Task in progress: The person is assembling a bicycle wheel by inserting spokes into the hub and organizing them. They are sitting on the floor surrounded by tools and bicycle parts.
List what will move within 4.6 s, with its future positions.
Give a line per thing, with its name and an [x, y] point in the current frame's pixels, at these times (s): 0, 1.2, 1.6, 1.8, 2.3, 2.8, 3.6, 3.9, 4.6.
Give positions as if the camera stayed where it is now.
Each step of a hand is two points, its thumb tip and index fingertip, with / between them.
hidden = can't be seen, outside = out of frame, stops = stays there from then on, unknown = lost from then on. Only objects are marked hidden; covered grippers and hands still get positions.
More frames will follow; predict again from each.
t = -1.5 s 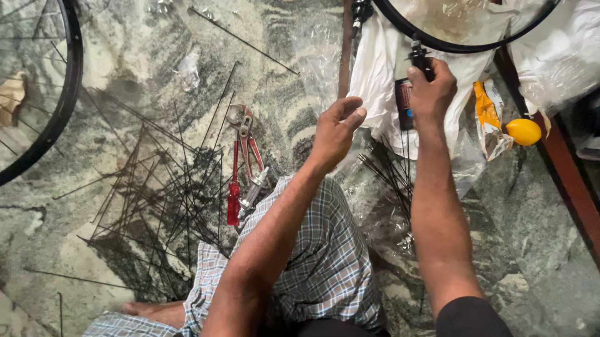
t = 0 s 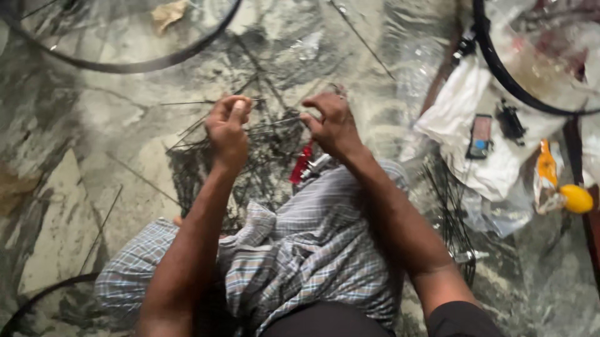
large bundle of black spokes: [251, 150] [251, 150] [251, 150] [251, 150] [251, 150] [245, 137] [219, 147] [216, 140] [216, 140]
single black spoke: [363, 39] [335, 47] [338, 54] [340, 60] hidden hidden hidden hidden hidden
left hand: [241, 98]/[247, 98] [225, 4]/[210, 2] [242, 24]/[241, 22] [256, 48]/[252, 46] [234, 149]/[232, 145] [250, 205]/[242, 206] [260, 189]/[254, 186] [300, 241]/[297, 236] [176, 198]/[171, 185]
right hand: [305, 118]/[307, 106] [354, 75]/[351, 66] [358, 75]/[358, 65] [353, 77]/[355, 64] [314, 83]/[308, 76] [288, 86]/[280, 78] [266, 130]/[254, 124] [284, 183]/[278, 182] [246, 215]/[237, 209]

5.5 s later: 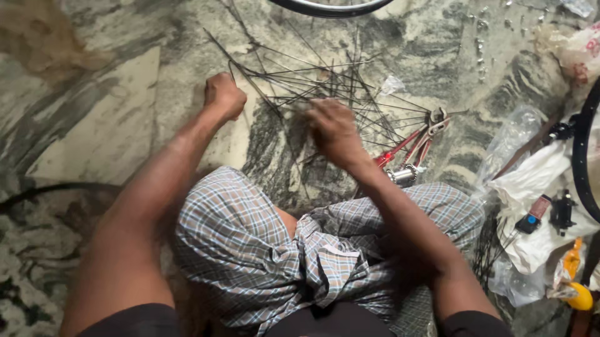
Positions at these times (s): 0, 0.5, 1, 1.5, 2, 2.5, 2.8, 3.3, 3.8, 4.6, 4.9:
large bundle of black spokes: [314, 89] [324, 90] [315, 101] [322, 106] [312, 107] [308, 101] [297, 98] [307, 105] [313, 102] [285, 100] [293, 106]
left hand: [237, 94]/[233, 97] [300, 101]/[286, 89] [289, 177]/[286, 174] [300, 145]/[300, 140] [313, 155]/[308, 150] [313, 143]/[308, 137] [296, 118]/[285, 102] [304, 110]/[300, 99] [317, 135]/[315, 128] [240, 63]/[239, 68] [250, 61]/[247, 69]
right hand: [320, 128]/[310, 114] [358, 120]/[357, 97] [397, 123]/[396, 116] [407, 131]/[399, 118] [362, 140]/[361, 133] [331, 80]/[334, 58] [318, 93]/[328, 68] [384, 127]/[388, 120] [351, 112]/[349, 96] [247, 111]/[254, 113] [305, 150]/[307, 147]

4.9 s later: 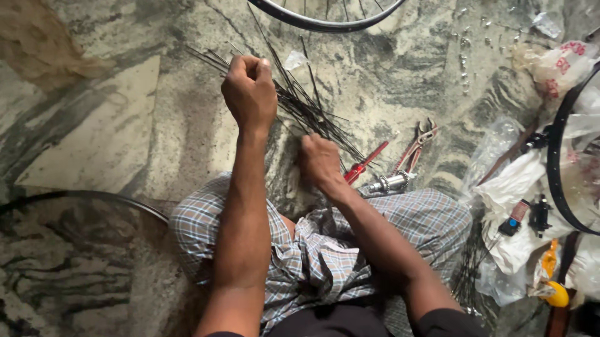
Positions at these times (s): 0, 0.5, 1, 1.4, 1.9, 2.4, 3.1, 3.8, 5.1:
large bundle of black spokes: [298, 108] [301, 106] [294, 106] [293, 110] [340, 101] [355, 106] [342, 122] [337, 109] [336, 122]
left hand: [265, 62]/[262, 70] [290, 112]/[284, 108] [296, 103]/[286, 101] [288, 91]/[286, 90] [280, 66]/[275, 62] [351, 111]/[363, 105] [362, 135]/[359, 130] [354, 106]/[351, 112] [372, 127]/[347, 135]
right hand: [306, 151]/[309, 148] [307, 117]/[312, 95] [304, 113]/[306, 110] [300, 114]/[301, 109] [334, 115]/[335, 107] [346, 136]/[343, 130] [342, 144]/[354, 135] [335, 145]/[343, 137] [317, 134]/[318, 128]

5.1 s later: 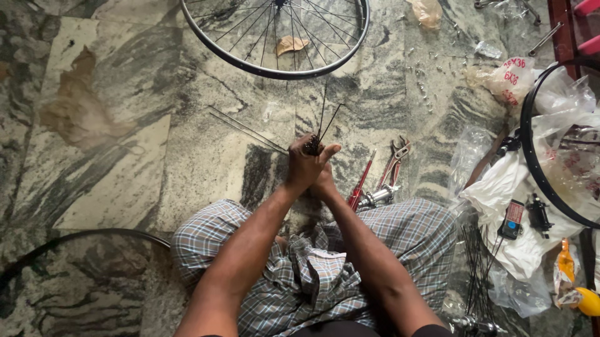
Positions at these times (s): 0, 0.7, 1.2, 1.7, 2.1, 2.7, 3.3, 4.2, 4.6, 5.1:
large bundle of black spokes: [312, 150] [314, 150] [301, 146] [304, 144] [291, 156] [301, 149] [331, 168] [333, 173] [370, 142] [391, 142]
pair of black spokes: [248, 130] [248, 130] [249, 126] [290, 145] [319, 158] [301, 148] hidden hidden hidden hidden
left hand: [338, 145]/[321, 156] [335, 143]/[316, 151] [322, 134]/[309, 143] [317, 138]/[310, 147] [305, 137]/[303, 153] [313, 131]/[316, 143] [358, 163]/[354, 163] [349, 162]/[342, 160] [313, 141]/[312, 150] [340, 162]/[341, 161]
right hand: [301, 164]/[301, 160] [319, 152]/[318, 157] [289, 146]/[286, 140] [329, 165]/[331, 162] [332, 166]/[336, 173] [312, 192]/[309, 166] [321, 167]/[314, 162] [311, 170]/[307, 167] [359, 136]/[349, 133] [386, 132]/[376, 127]

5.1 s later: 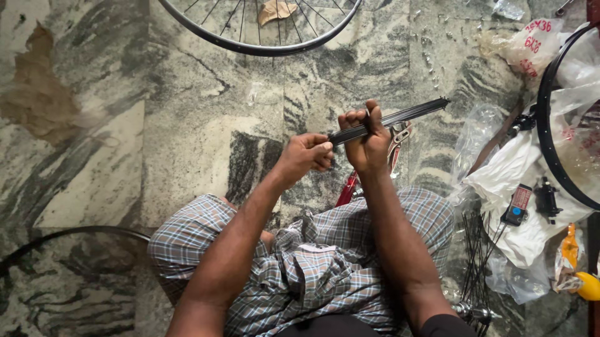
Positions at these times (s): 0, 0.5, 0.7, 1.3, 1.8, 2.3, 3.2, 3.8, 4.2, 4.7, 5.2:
large bundle of black spokes: [386, 121] [316, 136] [296, 135] [321, 147] [319, 164] [311, 169] stops
left hand: [327, 144]/[330, 142] [299, 123]/[305, 115] [299, 147]/[294, 146] [320, 151]/[319, 157] [326, 157]/[326, 166] [324, 157]/[332, 149] [326, 157]/[329, 157] [327, 159]/[331, 154] [327, 159]/[329, 159] stops
right hand: [381, 109]/[370, 103] [297, 156]/[298, 161] [305, 155]/[306, 160] [332, 146]/[321, 126] [336, 126]/[333, 117] [351, 114]/[339, 117] [339, 125]/[337, 126] [342, 132]/[340, 136] [350, 125]/[345, 127] [367, 111]/[357, 110] [348, 119]/[344, 115]

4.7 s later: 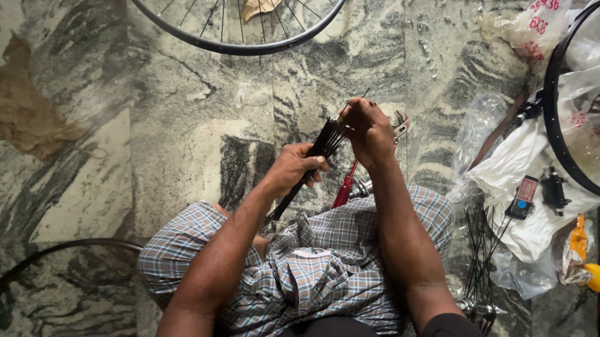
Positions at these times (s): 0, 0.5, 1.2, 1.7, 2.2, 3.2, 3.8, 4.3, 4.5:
large bundle of black spokes: [306, 168] [305, 168] [305, 167] [304, 168] [304, 168] [302, 166] [297, 161] stops
small bunch of black spokes: hidden hidden [349, 122] [350, 128] [359, 129] [407, 120] [374, 121] [391, 115] [456, 120]
left hand: [322, 158]/[325, 157] [321, 155]/[324, 155] [320, 155]/[325, 153] [320, 158]/[325, 156] [320, 157]/[324, 158] [317, 155]/[319, 159] [313, 146]/[315, 149] [315, 157]/[318, 159] [312, 151]/[314, 156]
right hand: [364, 103]/[353, 102] [344, 113]/[340, 108] [376, 106]/[364, 106] [371, 104]/[364, 103] [393, 96]/[385, 95] [470, 97]/[458, 93] [378, 105]/[372, 104] [402, 90]/[393, 94] [490, 107]/[473, 108]

